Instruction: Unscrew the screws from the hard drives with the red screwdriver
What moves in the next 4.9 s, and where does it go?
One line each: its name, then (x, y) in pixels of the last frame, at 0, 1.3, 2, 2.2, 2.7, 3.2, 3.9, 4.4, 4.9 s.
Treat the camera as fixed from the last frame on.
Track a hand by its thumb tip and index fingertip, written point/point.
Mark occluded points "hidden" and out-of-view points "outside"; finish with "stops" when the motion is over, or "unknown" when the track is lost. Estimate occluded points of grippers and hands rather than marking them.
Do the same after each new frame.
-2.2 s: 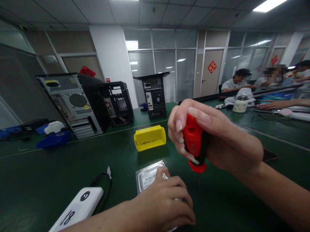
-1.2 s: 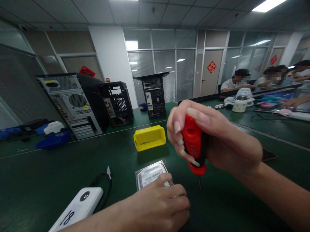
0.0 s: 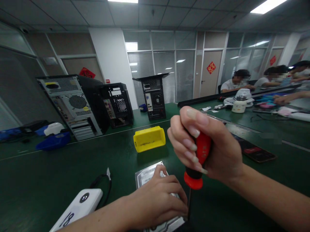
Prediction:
red and black screwdriver: (197, 161) (194, 163) (188, 164) (186, 161) (181, 161) (188, 165) (183, 155) (179, 161) (181, 160)
left hand: (188, 214)/(189, 216) (185, 218)/(189, 214) outside/(195, 219) outside/(193, 217) (192, 227)/(191, 216) (188, 231)/(192, 217) (202, 230)/(194, 222) outside/(196, 221) outside/(195, 208)
right hand: (193, 113)/(202, 141) (181, 132)/(189, 153) (181, 134)/(188, 157) (182, 134)/(188, 154) (176, 157)/(172, 156) (194, 196)/(180, 154) (179, 177)/(171, 157) unknown

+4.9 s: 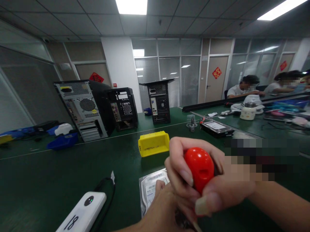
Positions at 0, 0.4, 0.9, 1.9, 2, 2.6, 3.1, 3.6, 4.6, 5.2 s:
red and black screwdriver: (198, 175) (199, 172) (197, 172) (197, 167) (198, 168) (198, 169) (197, 172) (198, 174) stops
left hand: outside/(204, 223) outside/(197, 230) outside/(198, 228) outside/(197, 226) outside/(196, 228) outside outside outside (199, 229)/(195, 228) (196, 231)/(195, 225)

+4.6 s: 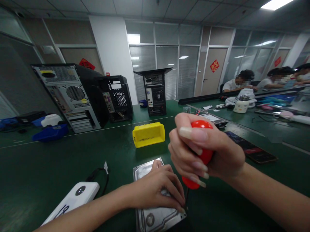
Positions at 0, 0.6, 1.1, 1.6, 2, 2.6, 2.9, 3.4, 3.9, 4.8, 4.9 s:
red and black screwdriver: (198, 158) (199, 160) (199, 158) (202, 158) (208, 154) hidden hidden hidden hidden hidden hidden
left hand: (190, 214)/(187, 213) (187, 216)/(186, 209) (187, 212)/(187, 209) (183, 218)/(187, 211) (184, 218)/(187, 210) (195, 219)/(187, 227) (195, 219)/(189, 221) (196, 219)/(189, 223) (188, 200)/(187, 206) (190, 210)/(190, 215) (189, 211)/(188, 216)
right hand: (179, 130)/(202, 150) (181, 132)/(200, 150) (179, 132)/(198, 151) (184, 132)/(203, 151) (187, 123)/(208, 144) unknown

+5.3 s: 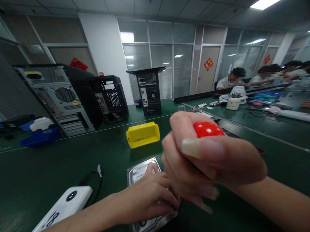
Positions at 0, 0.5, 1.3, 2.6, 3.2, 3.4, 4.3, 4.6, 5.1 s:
left hand: (177, 216)/(179, 216) (174, 221)/(188, 206) (179, 225)/(186, 214) (185, 231)/(184, 211) (188, 231)/(179, 215) (186, 227)/(181, 214) (187, 227)/(184, 215) (188, 230)/(185, 207) (191, 226)/(179, 221)

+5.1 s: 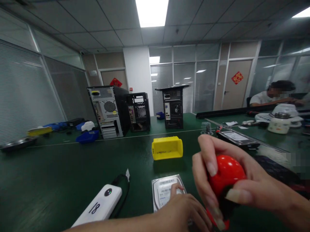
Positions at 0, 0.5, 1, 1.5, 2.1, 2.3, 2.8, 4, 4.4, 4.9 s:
red and black screwdriver: (223, 188) (215, 179) (217, 180) (211, 178) (223, 180) (224, 181) (224, 181) (221, 181) (213, 177) (214, 183)
left hand: outside outside outside outside outside outside outside outside (213, 226)/(209, 221) (218, 231)/outside
right hand: (228, 197)/(216, 175) (232, 156)/(205, 171) (220, 176)/(211, 172) (217, 152)/(200, 170) (229, 175)/(215, 177) (233, 179)/(218, 178) (227, 145)/(216, 179) (224, 152)/(207, 173) (209, 151)/(201, 161) (211, 160)/(205, 183)

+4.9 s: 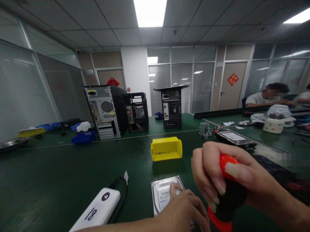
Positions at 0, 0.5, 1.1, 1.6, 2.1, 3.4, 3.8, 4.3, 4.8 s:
red and black screwdriver: (228, 192) (221, 191) (220, 193) (230, 190) (229, 187) (236, 198) (240, 200) (236, 197) (247, 209)
right hand: (222, 165)/(217, 191) (228, 180)/(210, 187) (224, 197)/(205, 183) (230, 205)/(229, 191) (233, 186)/(224, 166) (236, 225)/(229, 199) (241, 229)/(231, 199) (222, 204)/(212, 186) (222, 215)/(227, 219)

